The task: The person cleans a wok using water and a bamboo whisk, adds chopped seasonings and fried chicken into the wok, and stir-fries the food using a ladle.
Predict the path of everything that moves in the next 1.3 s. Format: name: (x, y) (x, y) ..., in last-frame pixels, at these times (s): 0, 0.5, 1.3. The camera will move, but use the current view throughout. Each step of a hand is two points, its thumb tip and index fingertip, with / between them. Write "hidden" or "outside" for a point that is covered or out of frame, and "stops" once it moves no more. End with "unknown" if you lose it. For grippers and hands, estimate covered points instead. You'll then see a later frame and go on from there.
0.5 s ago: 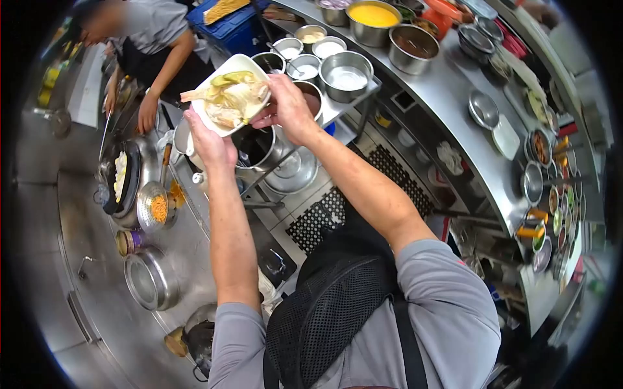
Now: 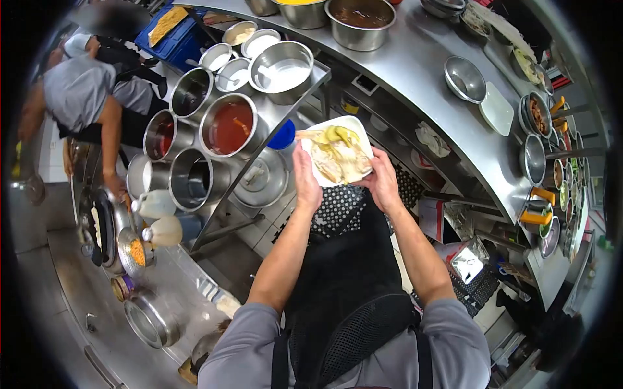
white square dish of chicken: (338, 152) (397, 127) hidden
left hand: (300, 151)/(304, 136) (385, 104)/(382, 104) (306, 257)/(301, 254)
right hand: (374, 156)/(365, 148) (412, 133)/(408, 132) (318, 192)/(314, 190)

